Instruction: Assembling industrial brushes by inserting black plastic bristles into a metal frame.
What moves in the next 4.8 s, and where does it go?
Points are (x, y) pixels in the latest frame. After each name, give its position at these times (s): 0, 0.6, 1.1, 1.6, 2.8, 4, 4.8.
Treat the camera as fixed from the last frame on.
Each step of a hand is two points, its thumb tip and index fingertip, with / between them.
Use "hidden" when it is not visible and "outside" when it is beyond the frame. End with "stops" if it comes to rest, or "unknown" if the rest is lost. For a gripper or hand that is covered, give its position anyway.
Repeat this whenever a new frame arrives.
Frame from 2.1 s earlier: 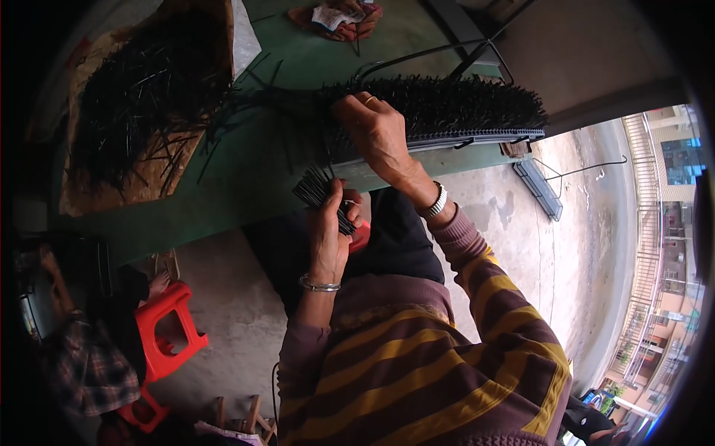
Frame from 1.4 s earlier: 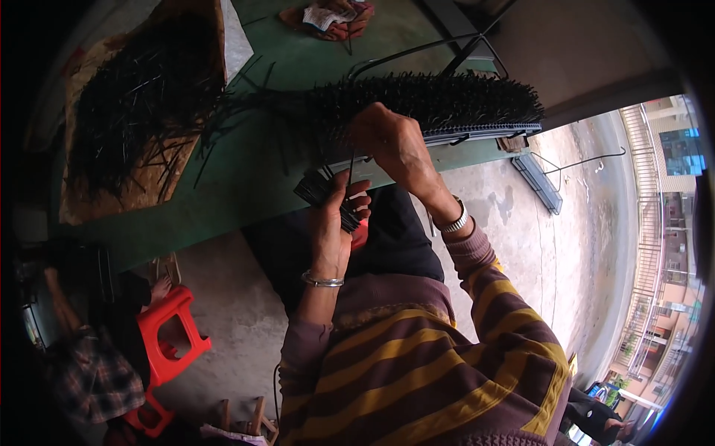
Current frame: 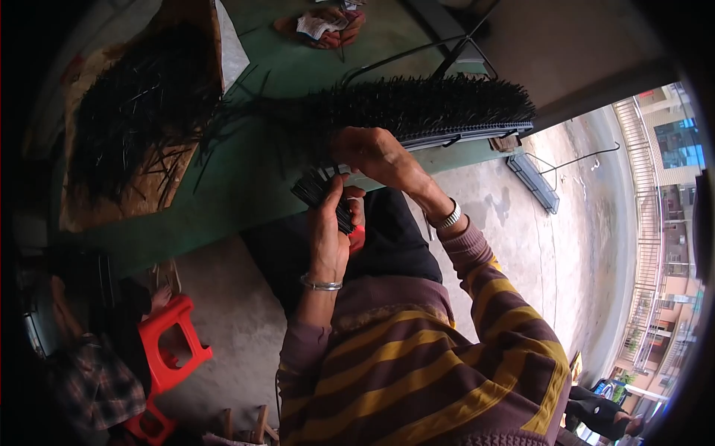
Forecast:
left hand: (336, 178)/(347, 175) (324, 160)/(328, 158) (318, 156)/(327, 155) (330, 169)/(340, 172) (336, 167)/(345, 171) (347, 172)/(350, 174) (348, 176)/(357, 172)
right hand: (341, 153)/(333, 147) (355, 113)/(352, 109) (351, 97)/(349, 92) (338, 103)/(337, 101) (361, 92)/(357, 87) (353, 119)/(352, 112) (364, 91)/(364, 86)

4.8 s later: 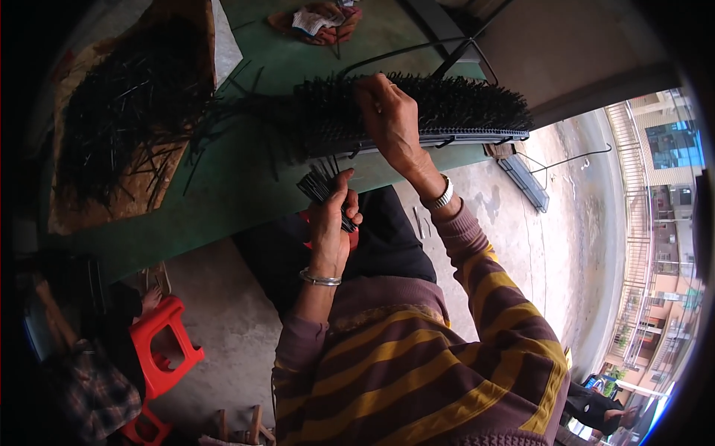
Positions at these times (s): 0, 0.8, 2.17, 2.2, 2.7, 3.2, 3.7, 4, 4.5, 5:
right hand: (361, 91)/(362, 86) (345, 110)/(345, 104) (359, 144)/(354, 140) (359, 149)/(354, 148) (373, 100)/(372, 96) (355, 154)/(350, 150) (375, 105)/(374, 101) (363, 117)/(360, 112) (372, 115)/(373, 112) (366, 102)/(366, 100)

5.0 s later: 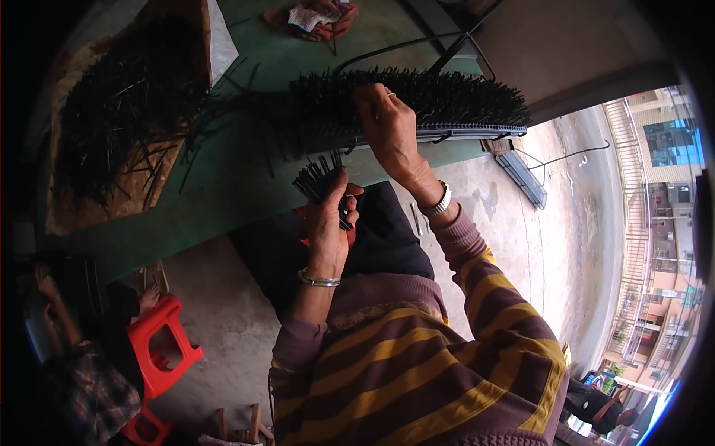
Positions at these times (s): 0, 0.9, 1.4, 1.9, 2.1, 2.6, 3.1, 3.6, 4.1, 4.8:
right hand: (363, 98)/(362, 96) (353, 122)/(350, 116) (373, 100)/(376, 96) (368, 96)/(367, 91) (366, 98)/(365, 94) (360, 99)/(357, 94) (351, 104)/(347, 101) (349, 148)/(346, 146) (370, 139)/(368, 139) (356, 111)/(353, 107)

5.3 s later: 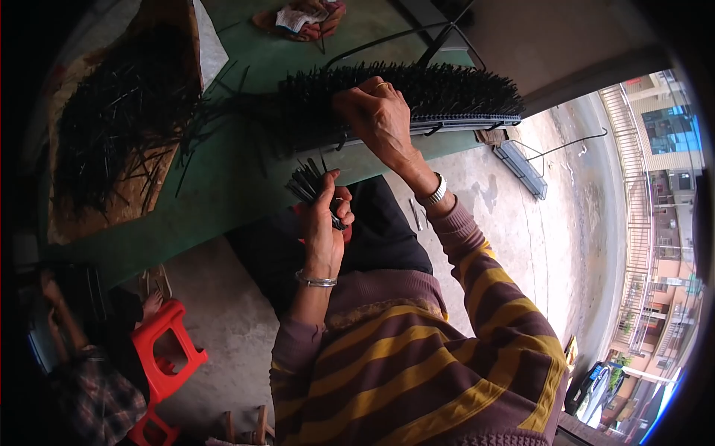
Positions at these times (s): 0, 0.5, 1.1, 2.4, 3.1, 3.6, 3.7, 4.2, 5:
left hand: (328, 176)/(338, 173) (326, 174)/(337, 172) (322, 173)/(328, 170) (318, 170)/(324, 174) (322, 166)/(330, 192) (315, 170)/(328, 172) (317, 171)/(327, 166) (316, 171)/(327, 170) (326, 169)/(336, 166)
right hand: (345, 105)/(342, 98) (349, 107)/(346, 98) (338, 138)/(335, 134) (339, 127)/(339, 123) (330, 93)/(335, 90) (320, 94)/(322, 93) (319, 95)/(321, 93) (327, 98)/(327, 96) (325, 142)/(322, 144)

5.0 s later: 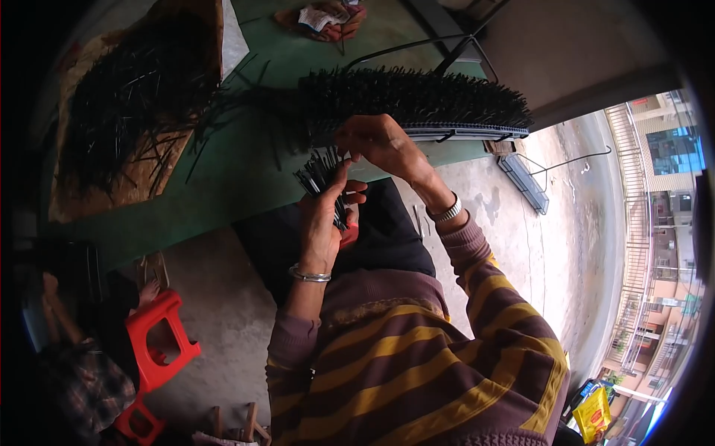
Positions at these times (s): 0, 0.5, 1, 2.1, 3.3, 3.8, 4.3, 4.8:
bundle of black plastic bristles: (322, 180) (299, 186) (299, 185) (304, 185) (299, 186) (286, 191) (300, 194) (297, 193)
left hand: (343, 165)/(352, 164) (313, 172)/(319, 161) (307, 170)/(318, 163) (319, 171)/(332, 175) (311, 164)/(329, 167) (281, 170)/(295, 170) (313, 176)/(325, 177) (308, 177)/(322, 176)
right hand: (343, 140)/(339, 141) (346, 123)/(344, 120) (347, 95)/(346, 93) (331, 116)/(329, 97) (349, 125)/(343, 123) (364, 91)/(361, 91) (347, 95)/(347, 93) (324, 107)/(323, 106)

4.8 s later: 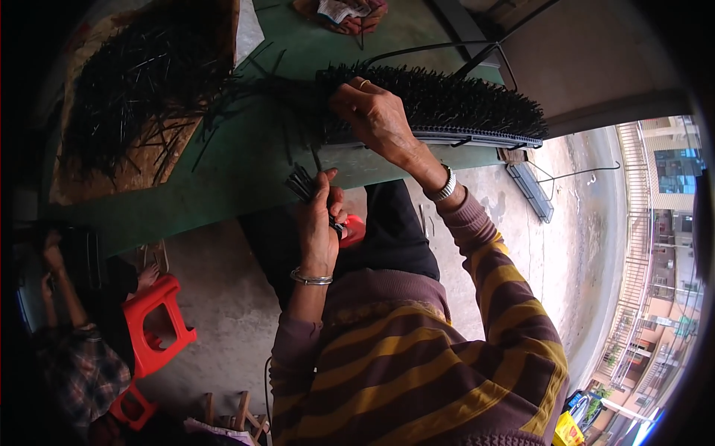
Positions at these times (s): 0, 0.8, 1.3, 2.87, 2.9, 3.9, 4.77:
bundle of black plastic bristles: (307, 188) (312, 188) (316, 188) (326, 178) (324, 177) (266, 159) (316, 177)
left hand: (320, 173)/(334, 172) (328, 173)/(340, 173) (334, 171)/(347, 169) (352, 165)/(357, 165) (351, 162)/(355, 162) (272, 145)/(271, 144) (331, 170)/(338, 169)
right hand: (341, 102)/(340, 101) (353, 104)/(348, 97) (350, 106)/(346, 95) (370, 133)/(369, 134) (370, 132)/(369, 133) (374, 93)/(374, 88) (356, 107)/(350, 95)

